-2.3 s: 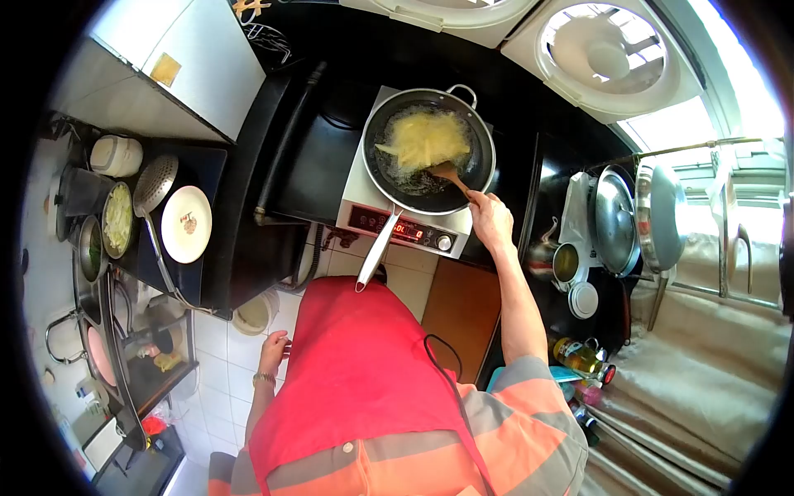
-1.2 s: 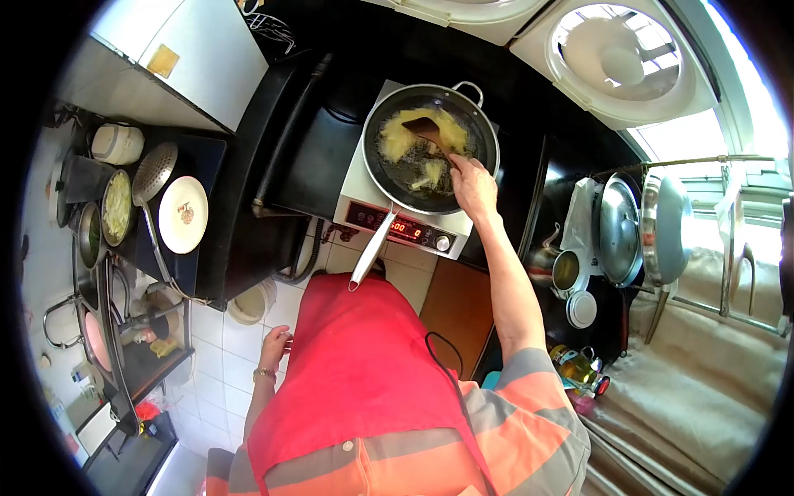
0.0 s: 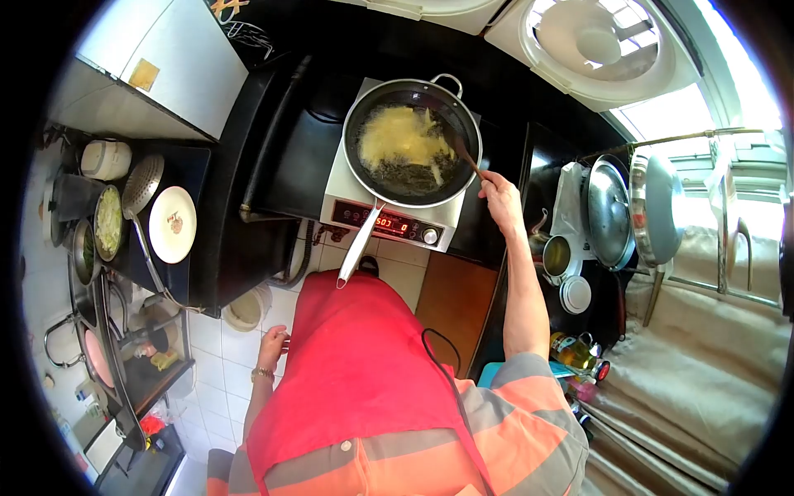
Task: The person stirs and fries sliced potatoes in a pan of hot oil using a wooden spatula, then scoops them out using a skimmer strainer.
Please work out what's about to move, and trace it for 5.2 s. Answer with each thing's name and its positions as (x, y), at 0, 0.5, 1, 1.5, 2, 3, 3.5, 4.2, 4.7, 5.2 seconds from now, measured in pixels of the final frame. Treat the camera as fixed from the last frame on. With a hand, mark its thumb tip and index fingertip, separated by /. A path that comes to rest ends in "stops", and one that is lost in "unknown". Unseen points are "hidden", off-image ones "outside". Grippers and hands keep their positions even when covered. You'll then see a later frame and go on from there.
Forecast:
wooden spatula: (469, 159) (438, 147) (426, 161) (422, 155) (418, 153) (427, 135) (471, 190) (429, 142) (425, 136) (450, 143)
sliced potato strips: (402, 139) (399, 139) (398, 145) (394, 147) (396, 150) (402, 153) (403, 148) (395, 136) (399, 155) (404, 148)
right hand: (485, 181)/(481, 174) (462, 172)/(459, 161) (453, 182)/(449, 173) (451, 185)/(447, 174) (441, 177)/(435, 167) (442, 157)/(441, 145) (496, 211)/(492, 201) (445, 174)/(445, 160) (444, 157)/(441, 146) (467, 169)/(467, 158)

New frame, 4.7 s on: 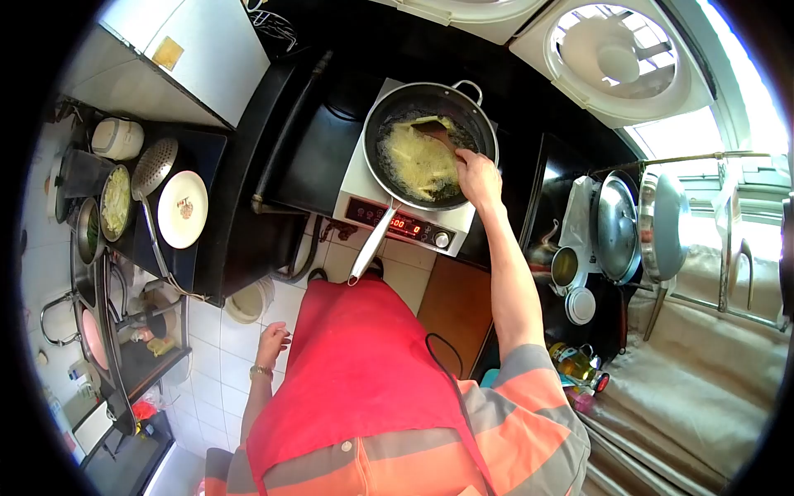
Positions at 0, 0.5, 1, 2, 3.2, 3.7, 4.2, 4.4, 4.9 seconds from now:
wooden spatula: (445, 140) (469, 148) (453, 134) (444, 156) (460, 192) (445, 188) (448, 141) (449, 146) (463, 152)
sliced potato strips: (419, 156) (425, 150) (423, 156) (431, 158) (419, 150) (417, 143) (416, 143) (417, 149) (419, 140)
left hand: (284, 330)/(286, 324) (286, 331)/(289, 325) (289, 333)/(291, 327) (300, 327)/(302, 320) (270, 306)/(273, 302) (270, 294)/(273, 289) (262, 313)/(267, 308) (265, 313)/(270, 308) (267, 307)/(271, 302)
right hand: (463, 162)/(460, 151) (484, 175)/(485, 165) (468, 153)/(466, 144) (462, 179)/(460, 170) (482, 220)/(481, 211) (456, 208)/(456, 200) (461, 166)/(463, 157) (460, 168)/(460, 159) (474, 173)/(476, 165)

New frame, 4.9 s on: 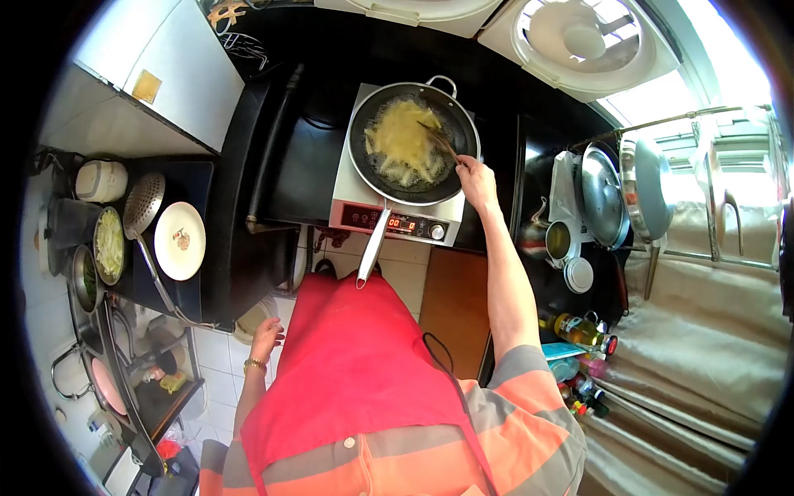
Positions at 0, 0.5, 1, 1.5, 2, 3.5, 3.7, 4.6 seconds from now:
wooden spatula: (447, 146) (425, 136) (416, 175) (417, 163) (445, 189) (422, 157) (419, 153) (400, 144)
right hand: (460, 164)/(460, 157) (443, 156)/(441, 148) (443, 194)/(439, 186) (441, 188)/(438, 177) (467, 209)/(465, 201) (444, 177)/(439, 169) (444, 176)/(438, 167) (430, 168)/(421, 155)

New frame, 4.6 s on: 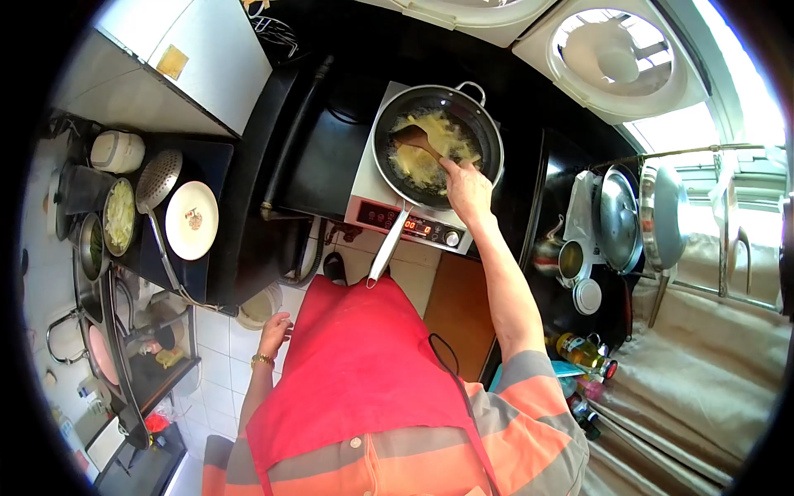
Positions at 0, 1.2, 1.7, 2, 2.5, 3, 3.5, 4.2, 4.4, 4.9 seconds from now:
wooden spatula: (426, 146) (445, 154) (468, 187) (444, 200) (472, 171) (446, 178) (485, 167) (445, 206) (446, 200) (473, 179)
right hand: (453, 174)/(446, 160) (471, 183)/(465, 169) (492, 219)/(490, 204) (466, 228)/(464, 214) (487, 203)/(486, 189) (471, 207)/(469, 194) (501, 202)/(502, 189) (473, 236)/(470, 222) (467, 226)/(463, 214) (492, 216)/(493, 203)

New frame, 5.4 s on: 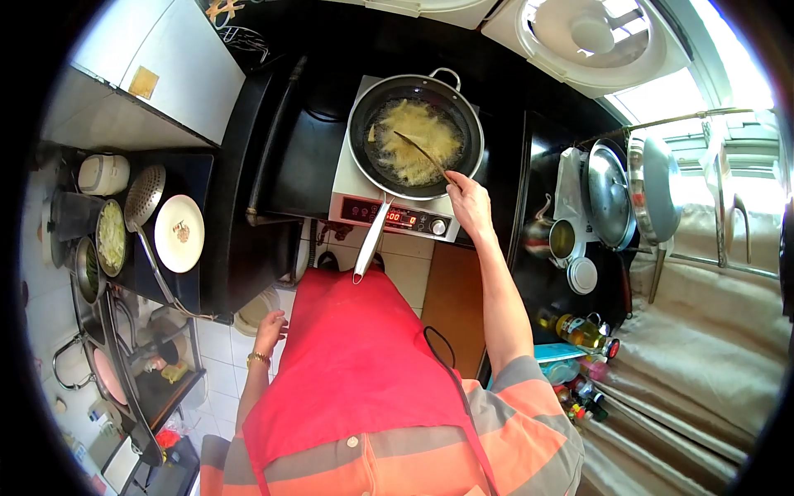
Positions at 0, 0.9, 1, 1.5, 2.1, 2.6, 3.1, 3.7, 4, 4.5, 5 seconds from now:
wooden spatula: (428, 156) (452, 157) (451, 170) (450, 188) (461, 188) (462, 185) (467, 190) (468, 193) (468, 193) (461, 187) (454, 193)
right hand: (452, 185)/(451, 173) (474, 198)/(476, 187) (471, 209)/(471, 200) (465, 237)/(464, 224) (470, 239)/(469, 224) (472, 239)/(471, 224) (472, 239)/(472, 225) (473, 242)/(473, 226) (473, 242)/(474, 228) (473, 236)/(476, 221) (470, 237)/(472, 223)

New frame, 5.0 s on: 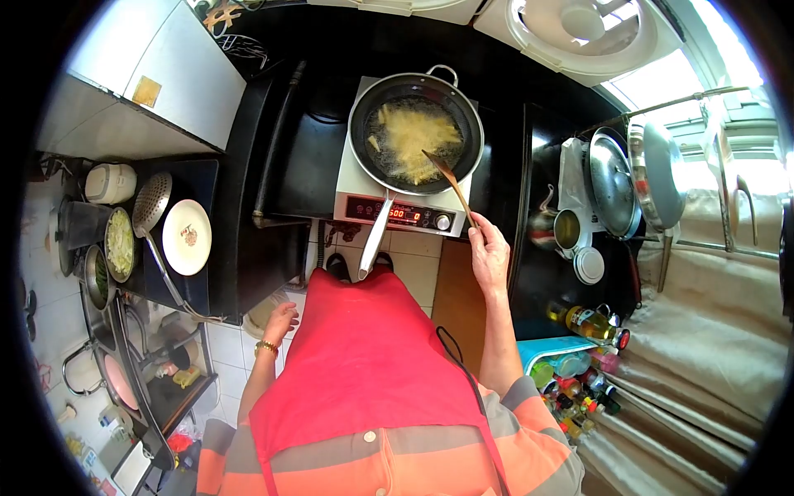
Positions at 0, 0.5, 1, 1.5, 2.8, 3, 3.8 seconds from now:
wooden spatula: (455, 186) (453, 189) (460, 194) (467, 195) (429, 132) (438, 123) (469, 157)
sliced potato strips: (416, 139) (416, 139) (416, 139) (416, 139) (401, 122) (406, 128) (407, 136)
left hand: (294, 310)/(295, 305) (294, 310)/(296, 304) (295, 311)/(297, 306) (295, 313)/(296, 307) (292, 327)/(293, 321) (291, 327)/(293, 321) (294, 319)/(294, 314)
right hand: (473, 229)/(475, 215) (474, 233)/(475, 219) (482, 230)/(481, 216) (489, 219)/(485, 208) (447, 159)/(446, 146) (453, 149)/(451, 137) (494, 176)/(489, 168)

